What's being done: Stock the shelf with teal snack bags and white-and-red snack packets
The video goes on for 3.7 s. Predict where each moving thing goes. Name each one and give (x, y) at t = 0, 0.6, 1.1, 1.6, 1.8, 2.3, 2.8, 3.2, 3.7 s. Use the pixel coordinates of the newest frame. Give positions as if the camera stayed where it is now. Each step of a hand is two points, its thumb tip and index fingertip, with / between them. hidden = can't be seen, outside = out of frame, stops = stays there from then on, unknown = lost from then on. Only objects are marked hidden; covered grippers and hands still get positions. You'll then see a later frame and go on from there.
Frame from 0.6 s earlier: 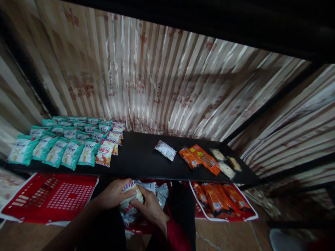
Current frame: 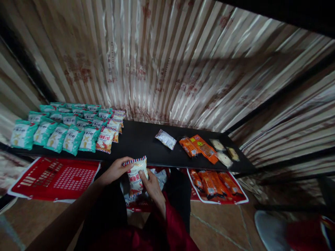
white-and-red snack packet: (137, 175) (137, 170) (133, 169) (134, 166) (136, 162) (136, 159) (137, 156) (137, 151) (136, 146)
left hand: (135, 165)/(136, 164) (133, 155)/(134, 159) (131, 154)/(130, 158) (131, 156)/(132, 157) (131, 161)/(133, 160) (133, 159)/(132, 158) (133, 157)/(132, 156) (133, 157)/(131, 155) (132, 152)/(130, 149)

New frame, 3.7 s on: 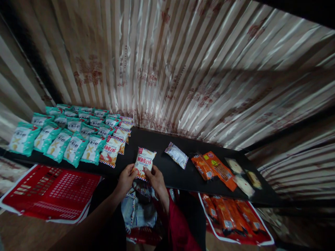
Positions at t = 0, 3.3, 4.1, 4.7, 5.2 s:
white-and-red snack packet: (143, 163) (145, 139) (142, 132) (141, 128) (140, 128)
left hand: (140, 171)/(137, 166) (140, 154)/(143, 145) (139, 145)/(142, 137) (138, 142)/(141, 135) (138, 141)/(139, 134)
right hand: (145, 168)/(145, 166) (146, 143)/(147, 141) (144, 135)/(145, 134) (142, 133)/(144, 129) (142, 131)/(144, 127)

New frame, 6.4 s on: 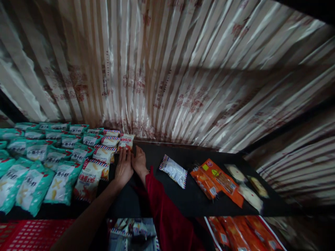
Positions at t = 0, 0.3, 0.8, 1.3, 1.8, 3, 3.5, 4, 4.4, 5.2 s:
white-and-red snack packet: (173, 171) (173, 171) (173, 173) (161, 190) (151, 205) (147, 208) (145, 216) (151, 238) outside outside
left hand: (129, 163)/(130, 153) (139, 169)/(141, 159) (152, 185)/(155, 172) (152, 200)/(156, 183) (140, 225)/(146, 202) (136, 220)/(146, 202) (137, 226)/(148, 209) (150, 245)/(153, 223) (142, 248)/(144, 226) (133, 224)/(129, 207)
right hand: (133, 154)/(136, 147) (145, 160)/(146, 151) (166, 169)/(168, 164) (158, 185)/(155, 177) (149, 204)/(145, 190) (149, 224)/(151, 199) (151, 229)/(152, 204) (150, 242)/(152, 216) outside/(145, 232) outside/(135, 237)

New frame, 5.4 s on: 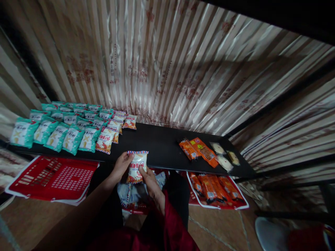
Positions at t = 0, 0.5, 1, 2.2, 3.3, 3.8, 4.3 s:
white-and-red snack packet: (137, 167) (136, 163) (132, 161) (133, 149) (133, 136) (132, 131) (133, 126)
left hand: (135, 155)/(134, 155) (133, 156)/(134, 158) (128, 155)/(129, 157) (128, 153)/(128, 149) (128, 146)/(128, 139) (128, 146)/(130, 137) (129, 143)/(131, 135)
right hand: (140, 167)/(136, 165) (138, 163)/(135, 162) (135, 162)/(132, 161) (133, 151)/(133, 152) (133, 142)/(134, 140) unknown

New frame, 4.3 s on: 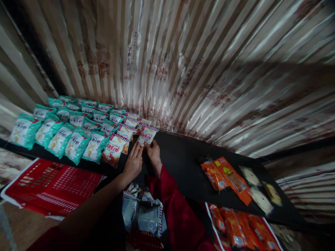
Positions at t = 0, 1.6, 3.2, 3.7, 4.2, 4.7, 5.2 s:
white-and-red snack packet: (147, 136) (144, 131) stops
left hand: (139, 158)/(143, 147) (139, 153)/(143, 143) (139, 152)/(143, 140) stops

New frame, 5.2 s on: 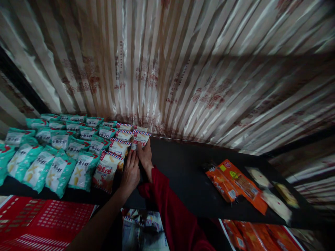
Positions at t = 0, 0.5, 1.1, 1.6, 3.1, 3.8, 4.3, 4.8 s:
white-and-red snack packet: hidden hidden hidden hidden (143, 237) outside outside outside
left hand: (135, 168)/(140, 154) (136, 167)/(140, 156) (154, 189)/(157, 177) outside/(169, 239) (129, 241)/(135, 240) outside outside outside
right hand: (140, 143)/(146, 137) (145, 151)/(152, 146) (158, 185)/(161, 171) (173, 244)/(169, 226) (155, 235)/(152, 224) outside/(159, 248) outside unknown

